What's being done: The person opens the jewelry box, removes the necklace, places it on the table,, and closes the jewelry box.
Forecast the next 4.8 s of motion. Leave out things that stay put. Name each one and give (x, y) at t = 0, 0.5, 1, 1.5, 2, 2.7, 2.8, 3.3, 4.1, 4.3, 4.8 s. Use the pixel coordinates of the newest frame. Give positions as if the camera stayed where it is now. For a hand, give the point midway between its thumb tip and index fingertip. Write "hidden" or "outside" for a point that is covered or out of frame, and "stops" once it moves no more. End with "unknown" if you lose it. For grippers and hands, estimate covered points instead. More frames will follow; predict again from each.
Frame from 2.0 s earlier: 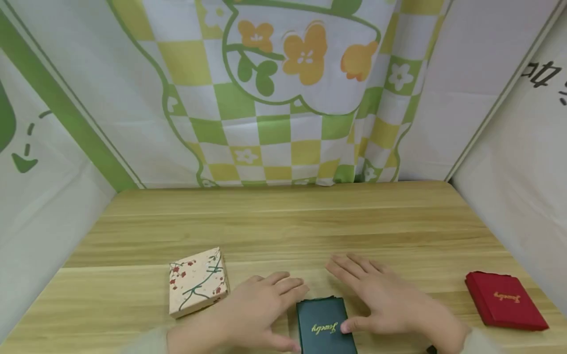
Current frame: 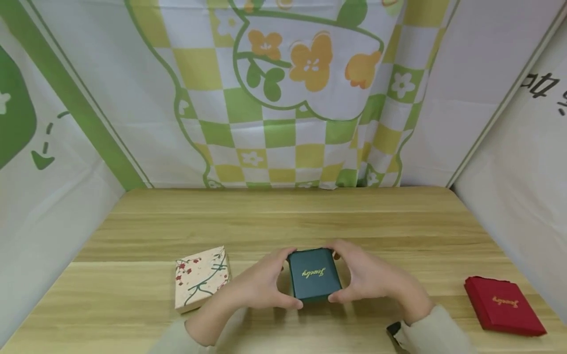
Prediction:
green jewelry box lid: (314, 273) (314, 250) (312, 241) (310, 239) (312, 238) (312, 237) (313, 236) (312, 230) (309, 221) (313, 216) (350, 212)
green jewelry box base: hidden hidden hidden hidden hidden (313, 262) (312, 262) (311, 256) (308, 251) (307, 250) (304, 233)
left hand: (292, 270) (289, 252) (288, 243) (290, 239) (292, 241) (293, 242) (293, 241) (292, 237) (286, 233) (285, 233) (280, 231)
right hand: (316, 269) (316, 249) (313, 241) (307, 240) (309, 238) (311, 235) (311, 235) (310, 229) (306, 221) (310, 218) (344, 213)

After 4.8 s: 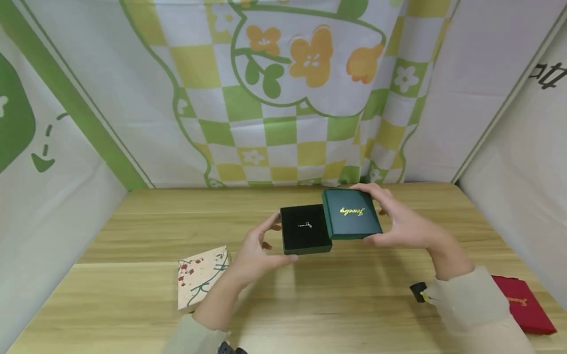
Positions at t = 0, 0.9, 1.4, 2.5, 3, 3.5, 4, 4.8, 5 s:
green jewelry box lid: (352, 212) (395, 275) (402, 282) stops
green jewelry box base: (306, 232) (301, 226) (302, 222) (306, 220) (303, 228) (300, 230) stops
thin silver necklace: (306, 224) (301, 219) (302, 222) (306, 220) (304, 230) (300, 231) (301, 232) (304, 237) (304, 237)
left hand: (282, 230) (275, 223) (279, 220) (282, 219) (287, 223) (288, 228) (289, 228) stops
right hand: (346, 212) (391, 272) (400, 278) (306, 221) (300, 232) (295, 233) (298, 223) stops

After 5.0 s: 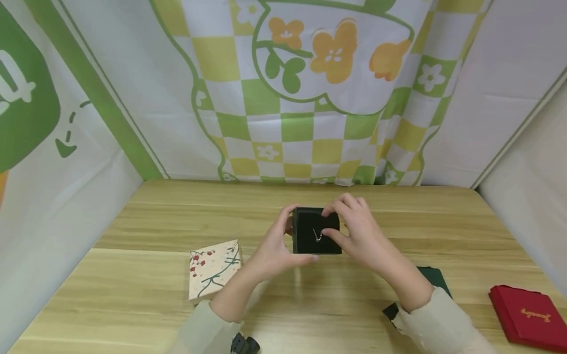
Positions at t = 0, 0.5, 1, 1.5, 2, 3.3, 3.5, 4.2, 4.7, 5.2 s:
green jewelry box base: (315, 232) (317, 235) (317, 240) (319, 253) (320, 268) (303, 275) (302, 276) (301, 284) stops
black foam insert: (319, 232) (320, 236) (319, 239) (318, 244) (324, 238) (363, 212) (366, 216) (362, 244) (348, 258) (341, 260)
thin silver necklace: (318, 236) (320, 240) (319, 243) (319, 247) (325, 241) (364, 217) (367, 221) (363, 248) (349, 262) (341, 263)
left hand: (304, 230) (304, 232) (302, 237) (302, 244) (301, 253) (287, 267) (287, 269) (293, 265) (321, 246) (316, 252)
right hand: (315, 224) (317, 226) (318, 224) (318, 227) (325, 221) (366, 197) (368, 202) (360, 227) (347, 241) (340, 239)

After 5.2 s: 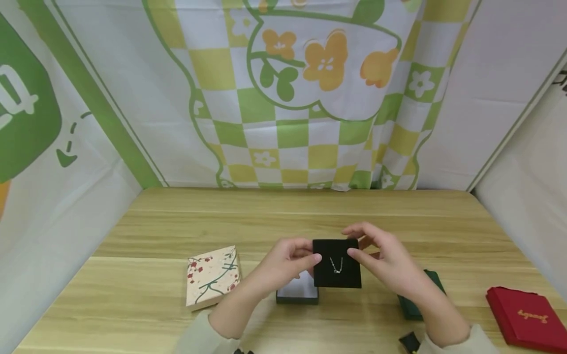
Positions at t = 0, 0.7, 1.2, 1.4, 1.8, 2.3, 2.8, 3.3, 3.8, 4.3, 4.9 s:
thin silver necklace: (337, 266) (334, 266) (332, 265) (332, 264) (332, 264) (333, 261) (333, 260) (333, 258) (332, 257) (334, 256) (341, 252)
left hand: (312, 256) (312, 257) (313, 256) (313, 256) (312, 256) (305, 261) stops
right hand: (335, 242) (328, 271) (327, 271) (328, 270) (328, 265) (327, 262) (325, 261) (326, 257) (324, 254) (329, 250) (340, 242)

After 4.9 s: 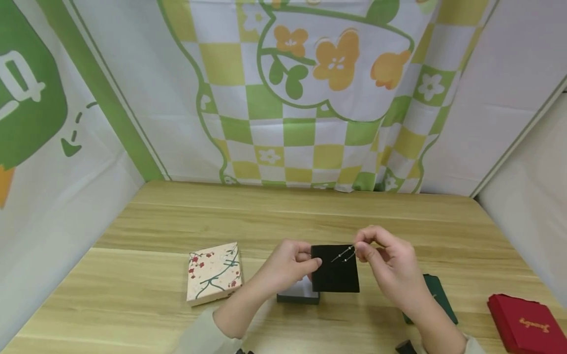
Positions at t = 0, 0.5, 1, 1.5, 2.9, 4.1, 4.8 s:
black foam insert: (335, 268) (334, 268) (333, 267) (331, 268) (325, 265) (314, 266) (315, 263)
thin silver necklace: (346, 254) (350, 251) (353, 248) (360, 246) (367, 232) (420, 210) (384, 212)
left hand: (305, 263) (303, 263) (302, 261) (301, 263) (298, 261) (286, 260) (286, 258)
right hand: (345, 243) (358, 237) (364, 233) (378, 227) (394, 202) (419, 189) (371, 188)

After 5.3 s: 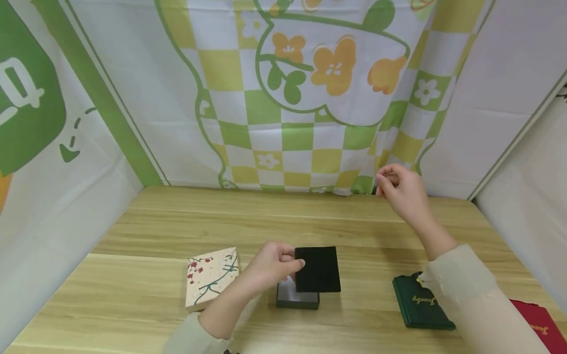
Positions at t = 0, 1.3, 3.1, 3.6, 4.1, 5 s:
black foam insert: (317, 269) (318, 275) (316, 277) (317, 279) (304, 266) (287, 270)
thin silver necklace: (377, 206) (375, 220) hidden hidden (408, 229) (408, 229)
left hand: (287, 264) (287, 267) (286, 269) (287, 270) (275, 260) (259, 264)
right hand: (366, 177) (387, 181) unknown

